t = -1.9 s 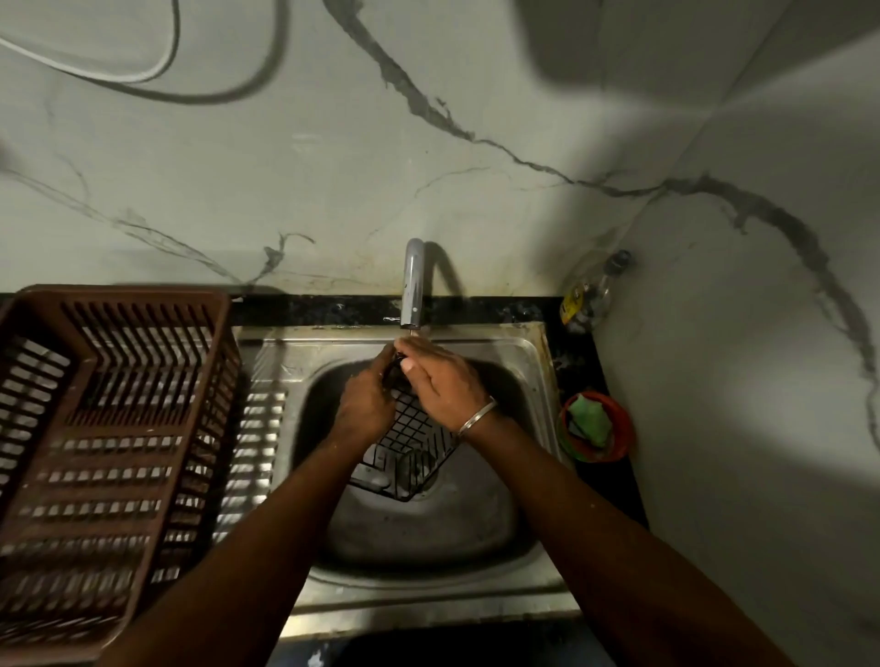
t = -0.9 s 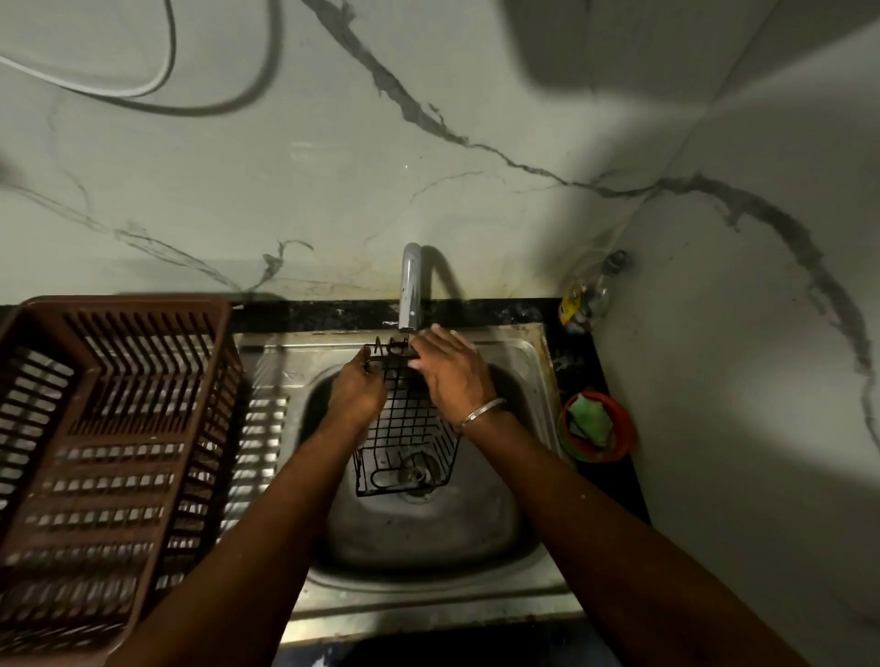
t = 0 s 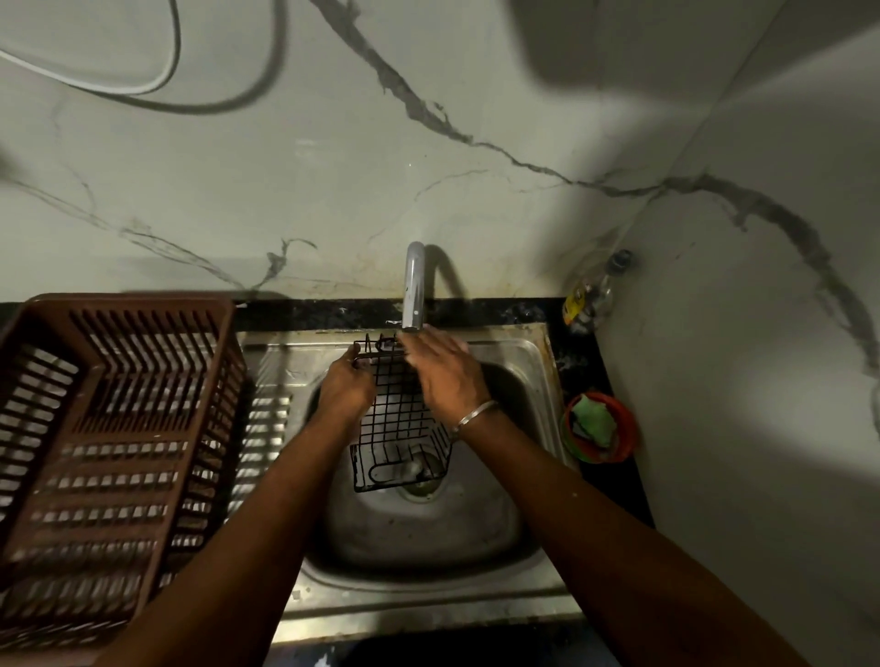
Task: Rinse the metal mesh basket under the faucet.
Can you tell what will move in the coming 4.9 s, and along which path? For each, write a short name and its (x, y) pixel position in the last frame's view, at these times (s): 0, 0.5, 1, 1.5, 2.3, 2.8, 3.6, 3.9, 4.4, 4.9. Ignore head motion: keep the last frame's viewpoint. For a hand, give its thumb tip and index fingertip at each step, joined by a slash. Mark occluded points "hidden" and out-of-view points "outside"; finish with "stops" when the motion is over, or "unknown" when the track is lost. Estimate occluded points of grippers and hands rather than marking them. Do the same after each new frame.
black wire mesh basket: (400, 415) (400, 414) (397, 409) (394, 412) (412, 426) (410, 418) (432, 421) (421, 408) (414, 400) (405, 399)
left hand: (363, 359)/(356, 340) (355, 365)/(356, 348) (351, 377)/(346, 344) (354, 389)/(351, 339) (361, 376)/(372, 335) (366, 380)/(370, 345) (408, 362)/(403, 337) (389, 355)/(392, 327) (371, 365)/(378, 341) (354, 364)/(361, 334)
right hand: (420, 364)/(404, 336) (417, 357)/(414, 335) (389, 373)/(403, 333) (417, 376)/(401, 332) (407, 362)/(396, 334) (423, 344)/(420, 340) (413, 336)/(406, 348) (413, 347)/(404, 338) (416, 356)/(401, 330) (423, 356)/(410, 332)

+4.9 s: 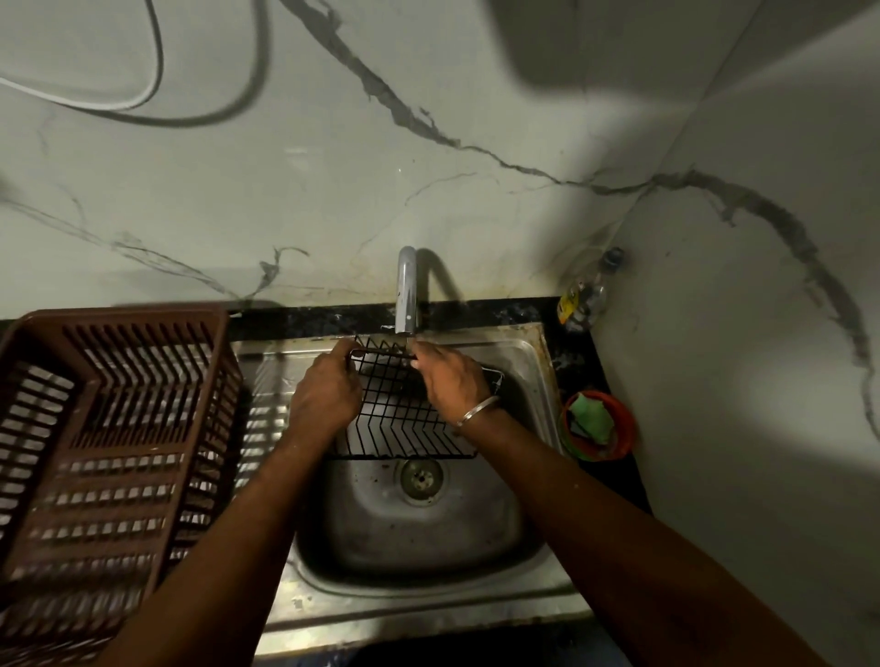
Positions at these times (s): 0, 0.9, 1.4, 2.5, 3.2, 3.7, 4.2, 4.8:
black wire mesh basket: (401, 404) (384, 406) (385, 407) (396, 428) (411, 430) (430, 419) (417, 427) (398, 438)
left hand: (350, 371)/(356, 341) (321, 375)/(329, 353) (361, 378)/(355, 330) (356, 380)/(360, 375) (389, 369)/(368, 369) (403, 370)/(392, 369) (384, 379)/(369, 384) (350, 389)/(340, 401)
right hand: (418, 361)/(405, 336) (416, 361)/(402, 342) (407, 370)/(391, 357) (415, 362)/(397, 345) (398, 356)/(395, 359) (403, 357)/(405, 355) (411, 357)/(409, 354) (414, 344)/(410, 343)

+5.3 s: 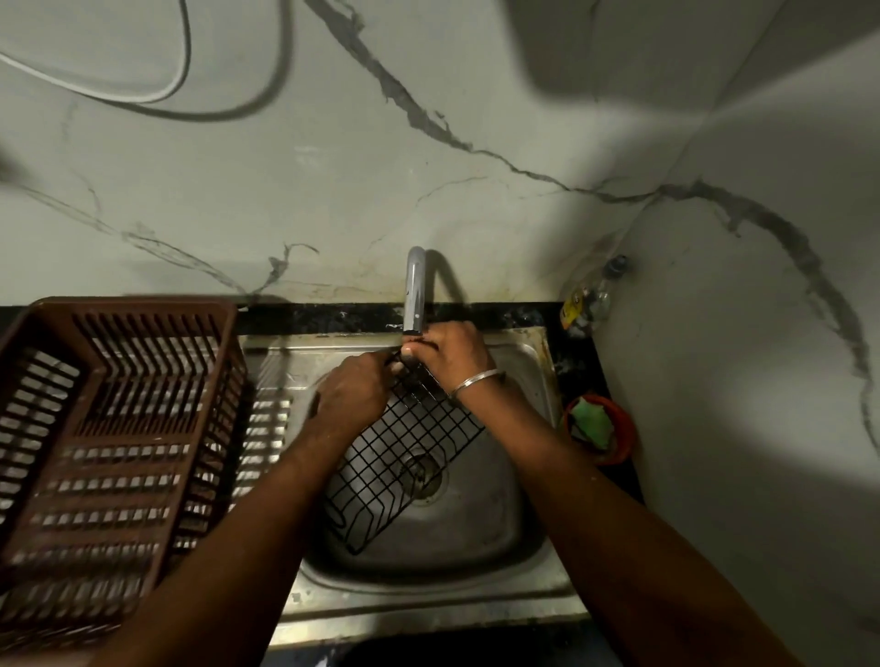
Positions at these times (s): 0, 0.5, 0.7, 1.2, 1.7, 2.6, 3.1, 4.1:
black wire mesh basket: (401, 444) (414, 444) (410, 449) (422, 438) (425, 435) (411, 441) stops
left hand: (389, 368)/(394, 361) (395, 363)/(392, 374) (392, 369)/(394, 377) (393, 368)/(398, 357) (384, 357)/(382, 363) (362, 366)/(358, 377) (362, 359)/(355, 378) (359, 381)/(360, 377)
right hand: (407, 346)/(409, 343) (413, 338)/(419, 356) (418, 353)/(405, 344) (403, 368)/(399, 349) (403, 350)/(393, 345) (401, 357)/(392, 343) (428, 348)/(415, 338) (391, 376)/(366, 355)

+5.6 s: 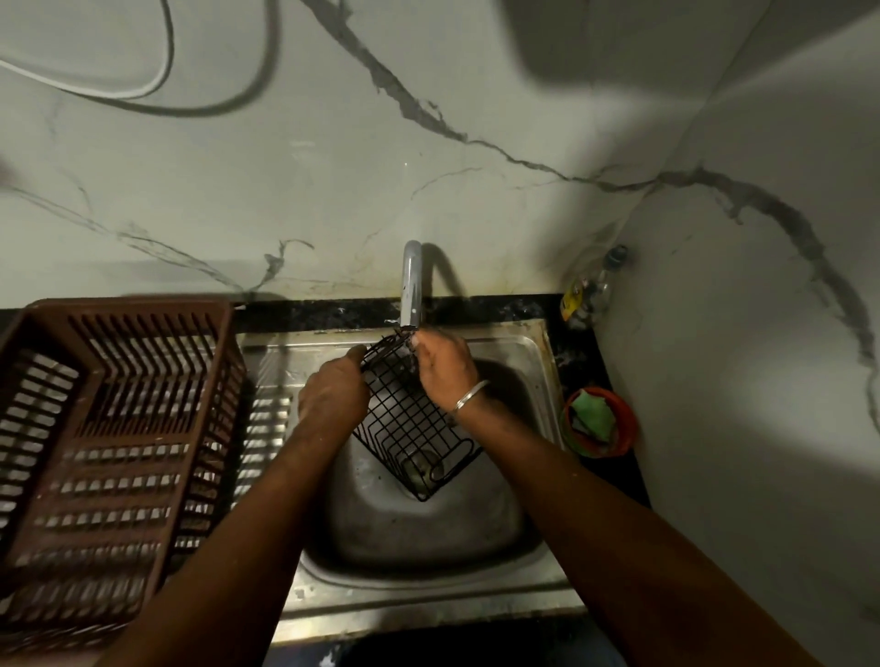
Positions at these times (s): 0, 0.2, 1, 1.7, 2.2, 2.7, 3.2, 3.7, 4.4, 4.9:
black wire mesh basket: (411, 418) (408, 416) (414, 423) (406, 404) (421, 391) (417, 394) (402, 393) (391, 389) (387, 394) (374, 405)
left hand: (352, 382)/(363, 350) (348, 382)/(362, 342) (378, 375)/(380, 338) (368, 356)/(372, 356) (358, 353)/(377, 359) (332, 364)/(360, 378) (300, 368)/(348, 387) (287, 365)/(337, 373) (294, 375)/(332, 367) (281, 393)/(320, 392)
right hand: (420, 341)/(412, 349) (421, 344)/(410, 337) (410, 350)/(414, 356) (401, 362)/(416, 374) (402, 345)/(400, 333) (387, 353)/(400, 326) (386, 371)/(403, 329) (389, 365)/(407, 323) (415, 362)/(437, 325) (396, 371)/(415, 327)

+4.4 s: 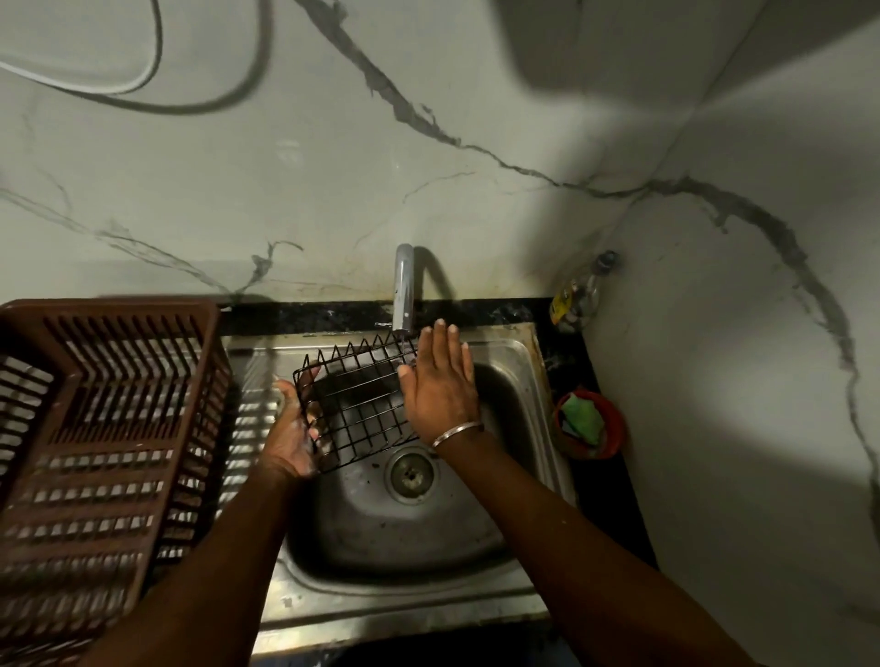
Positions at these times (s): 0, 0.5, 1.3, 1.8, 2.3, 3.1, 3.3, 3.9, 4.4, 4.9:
black wire mesh basket: (378, 399) (365, 410) (370, 414) (408, 391) (421, 410) (415, 428) (419, 432) (414, 431) (416, 424) (412, 423)
left hand: (282, 380)/(322, 372) (269, 398)/(310, 398) (279, 400)/(319, 392) (330, 349)/(364, 376) (367, 340)/(391, 362) (411, 325)/(397, 336) (417, 327)/(409, 333) (418, 354)/(419, 346) (422, 332)/(430, 337) (416, 336)/(419, 318)
right hand: (406, 367)/(428, 329) (387, 376)/(406, 332) (374, 377)/(390, 333) (383, 353)/(404, 322) (379, 349)/(401, 327) (415, 329)/(414, 338) (422, 331)/(422, 344) (427, 352)/(429, 357) (437, 356)/(439, 362) (441, 359)/(444, 363)

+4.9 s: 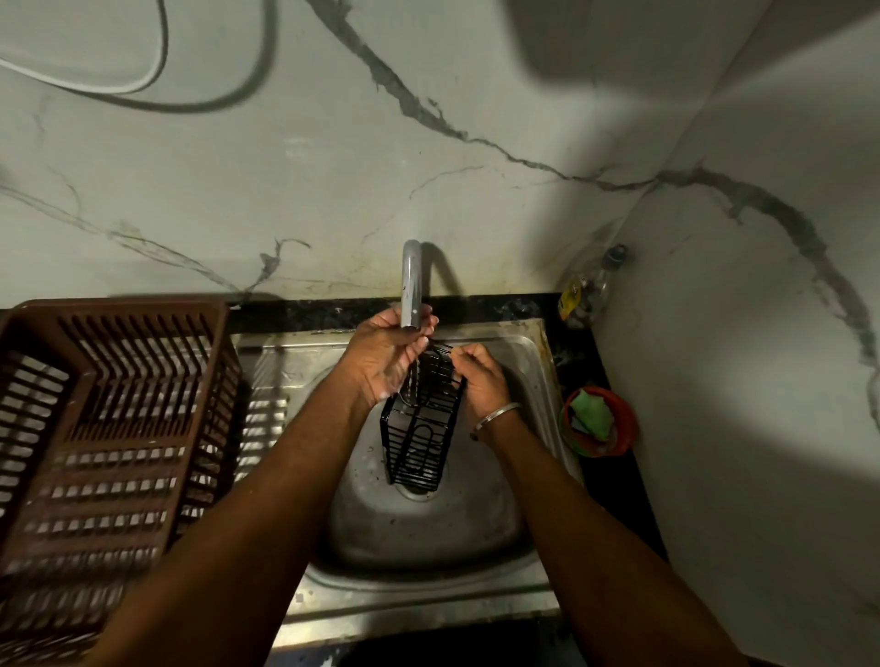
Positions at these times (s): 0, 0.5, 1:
left hand: (424, 332)/(427, 314) (423, 301)/(434, 299) (344, 290)/(384, 305)

